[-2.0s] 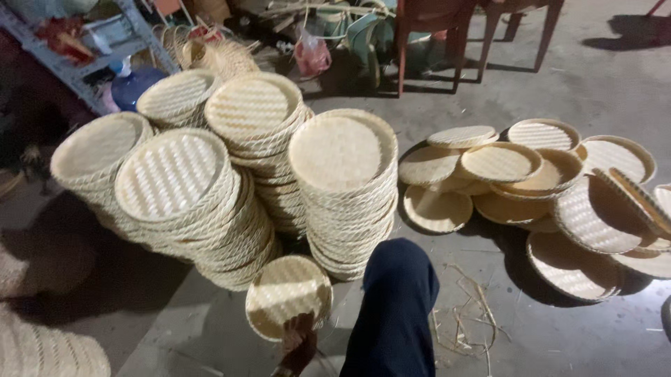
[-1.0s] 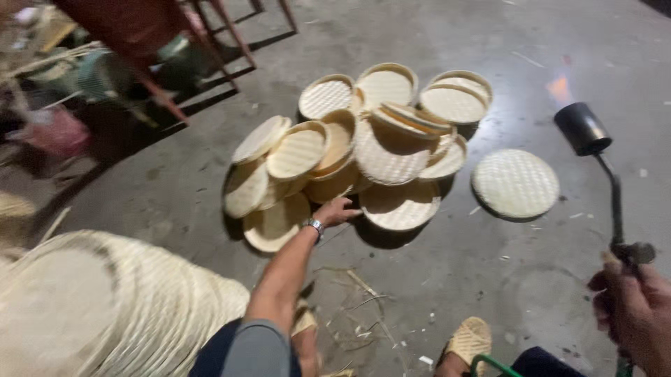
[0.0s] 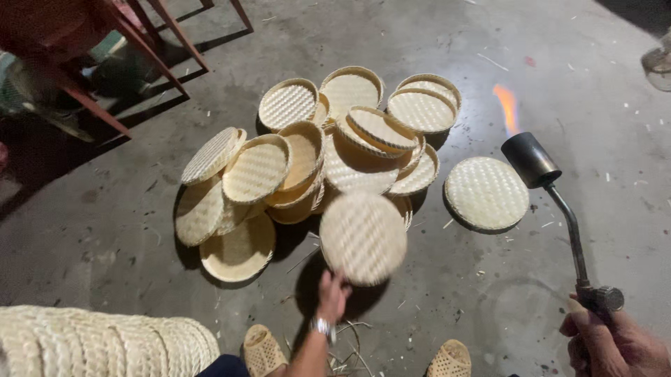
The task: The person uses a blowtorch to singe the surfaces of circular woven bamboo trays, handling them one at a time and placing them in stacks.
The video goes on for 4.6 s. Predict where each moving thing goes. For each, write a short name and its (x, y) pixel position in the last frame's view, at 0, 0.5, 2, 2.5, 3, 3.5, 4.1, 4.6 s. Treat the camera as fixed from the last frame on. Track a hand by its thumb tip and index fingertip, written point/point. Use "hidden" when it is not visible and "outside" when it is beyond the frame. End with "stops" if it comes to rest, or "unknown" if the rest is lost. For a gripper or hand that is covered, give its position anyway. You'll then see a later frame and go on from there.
gas blowtorch with green hose: (571, 225) (581, 224) (576, 245) (569, 244) (568, 240) (557, 237) (555, 241) (563, 243)
round woven bamboo tray: (363, 238) (367, 264) (367, 264) (367, 264) (367, 263) (368, 263) (376, 267) (401, 309)
round woven bamboo tray: (360, 168) (360, 168) (375, 319) (374, 314) (375, 281) (458, 340) stops
left hand: (341, 267)/(341, 263) (345, 218)/(334, 209) (351, 299)/(329, 270) (335, 290)/(336, 279) (337, 268)/(324, 256) (353, 284)/(351, 271) (374, 318)/(383, 308) (396, 333)/(394, 310)
right hand: (582, 309)/(579, 300) (591, 315)/(587, 307) (586, 342)/(578, 341) (584, 343)/(581, 332) (581, 336)/(580, 344) (581, 333)/(575, 349) (574, 338)/(571, 352) (578, 348)/(578, 360)

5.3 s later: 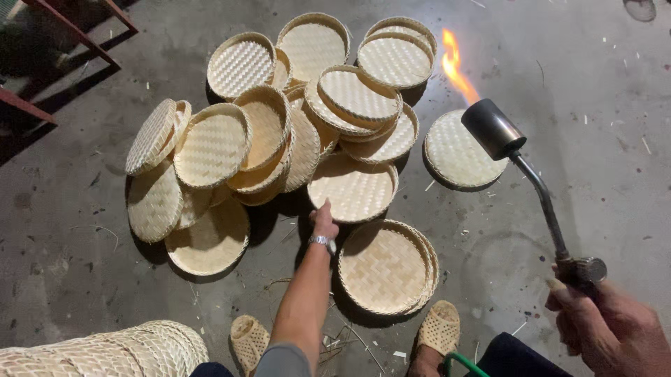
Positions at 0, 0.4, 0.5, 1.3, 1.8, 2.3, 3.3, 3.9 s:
gas blowtorch with green hose: (543, 197) (534, 197) (531, 202) (597, 200) (582, 208) (570, 209) (637, 224) (661, 256)
nested pair of woven bamboo trays: (353, 187) (330, 249) (344, 267) (379, 293) (379, 293) (379, 293) hidden hidden
round woven bamboo tray: (340, 116) (340, 116) (340, 116) (340, 116) (342, 121) (337, 153) (398, 307) (398, 307)
pale round woven bamboo tray: (465, 149) (465, 149) (465, 149) (465, 149) (465, 149) (465, 149) (465, 149) (481, 157)
left hand: (327, 195)/(321, 205) (302, 269)/(289, 276) (313, 285)/(314, 279) (355, 156)/(344, 153) (343, 126)/(335, 144) (347, 193)/(342, 187) (426, 188)/(430, 199) (431, 169)/(441, 178)
right hand: (563, 290)/(557, 281) (552, 295)/(552, 307) (545, 297)/(541, 304) (604, 303)/(594, 287) (598, 306)/(597, 292) (584, 311)/(574, 302) (631, 335)/(623, 321) (631, 331)/(630, 324)

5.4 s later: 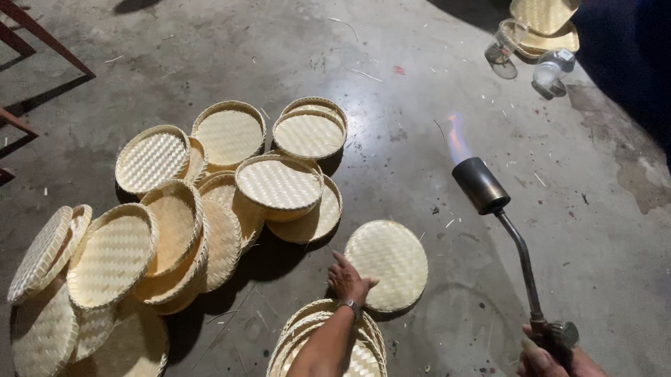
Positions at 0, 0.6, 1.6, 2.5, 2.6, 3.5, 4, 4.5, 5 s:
gas blowtorch with green hose: (521, 249) (500, 256) (484, 327) (461, 338) (447, 348) (404, 348) (402, 322) (352, 340) outside
pale round woven bamboo tray: (385, 265) (355, 297) outside (329, 375) (330, 372) (330, 366) (333, 355) (269, 302) outside
left hand: (375, 281)/(332, 254) (357, 341)/(353, 332) outside outside outside outside outside (235, 362)/(235, 356) outside
right hand: (540, 343)/(538, 328) (505, 342)/(507, 359) outside outside outside outside outside outside outside

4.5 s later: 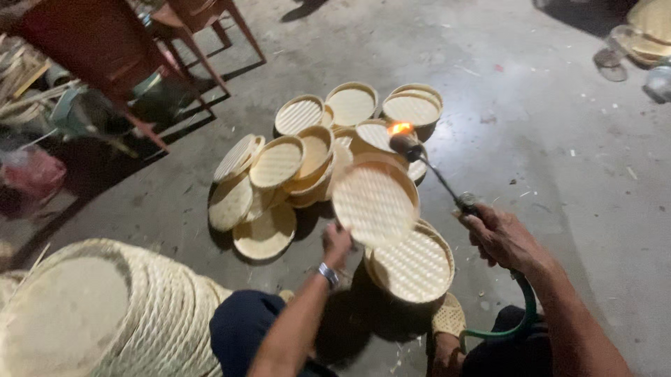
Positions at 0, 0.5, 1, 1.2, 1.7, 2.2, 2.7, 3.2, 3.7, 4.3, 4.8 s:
gas blowtorch with green hose: (440, 178) (358, 206) (349, 198) (343, 221) (355, 213) (361, 201) (359, 195) (335, 186) (326, 184) (413, 132) (429, 131)
pale round woven bamboo tray: (374, 201) (266, 138) (257, 149) (254, 163) (259, 180) (271, 192) (279, 194) (302, 202) (307, 190) (318, 157) (367, 202)
left hand: (351, 226)/(349, 225) (250, 185)/(249, 190) (223, 183)/(227, 193) (216, 187)/(224, 198) (211, 194)/(222, 194) (222, 193)/(230, 194) (231, 192)/(237, 191) (255, 191)/(259, 195) (264, 191)/(268, 189) (297, 209)/(293, 207) (283, 204)/(286, 196)
right hand: (464, 216)/(461, 219) (391, 241)/(393, 239) (381, 231)/(388, 233) (375, 241)/(376, 238) (385, 235)/(390, 240) (385, 225)/(395, 237) (378, 219)/(391, 234) (362, 215)/(366, 223) (359, 214)/(355, 216) (398, 183)/(404, 195) (423, 197)/(426, 195)

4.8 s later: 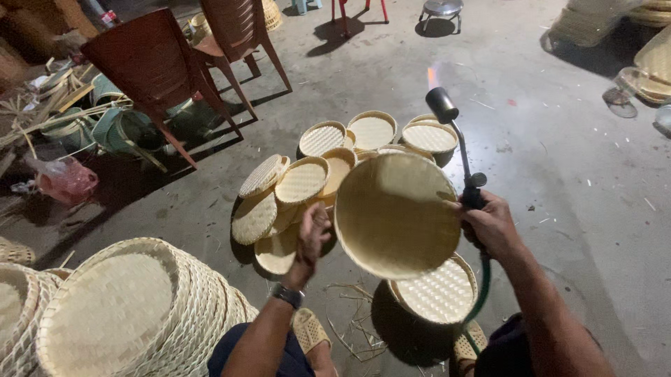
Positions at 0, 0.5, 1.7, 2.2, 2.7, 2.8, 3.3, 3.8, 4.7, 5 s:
gas blowtorch with green hose: (462, 147) (440, 167) (415, 208) (409, 205) (429, 205) (428, 207) (401, 238) (416, 207) (439, 225) (424, 235)
pale round woven bamboo tray: (397, 215) (403, 259) (339, 221) (343, 216) (329, 198) (329, 198) (305, 180) (327, 188) (329, 206) (324, 199)
left hand: (319, 212)/(319, 206) (342, 236)/(353, 224) (308, 212)/(306, 210) (298, 210)/(302, 204) (282, 207)/(287, 202) (281, 206)/(286, 200) (269, 209)/(270, 195) (287, 209)/(291, 198) (291, 212)/(282, 199) (287, 209)/(272, 191)
right hand: (456, 208)/(459, 207) (457, 225)/(452, 221) (444, 243)/(440, 247) (442, 239)/(437, 242) (461, 239)/(459, 246) (462, 240)/(462, 249) (442, 266)/(440, 274) (445, 242)/(438, 245) (465, 256)/(462, 262) (460, 262)/(462, 271)

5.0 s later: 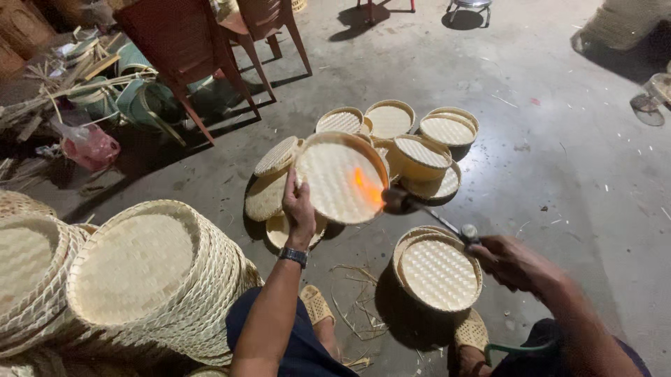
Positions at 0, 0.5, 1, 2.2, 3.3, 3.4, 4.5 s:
gas blowtorch with green hose: (436, 218) (465, 183) (493, 183) (403, 206) (415, 223) (417, 221) (422, 241)
pale round woven bamboo tray: (341, 177) (391, 253) (371, 225) (361, 184) (318, 158) (321, 159) (335, 169)
left hand: (305, 183)/(291, 165) (364, 241)/(363, 225) (352, 233)/(351, 232) (315, 189)/(327, 180) (269, 179)/(276, 167) (271, 178)/(277, 167) (279, 177)/(285, 167)
right hand: (470, 245)/(471, 255) (488, 219)/(478, 223) (504, 219)/(504, 232) (438, 239)/(436, 247) (450, 252)/(442, 251) (450, 252)/(444, 252) (456, 263)/(451, 266)

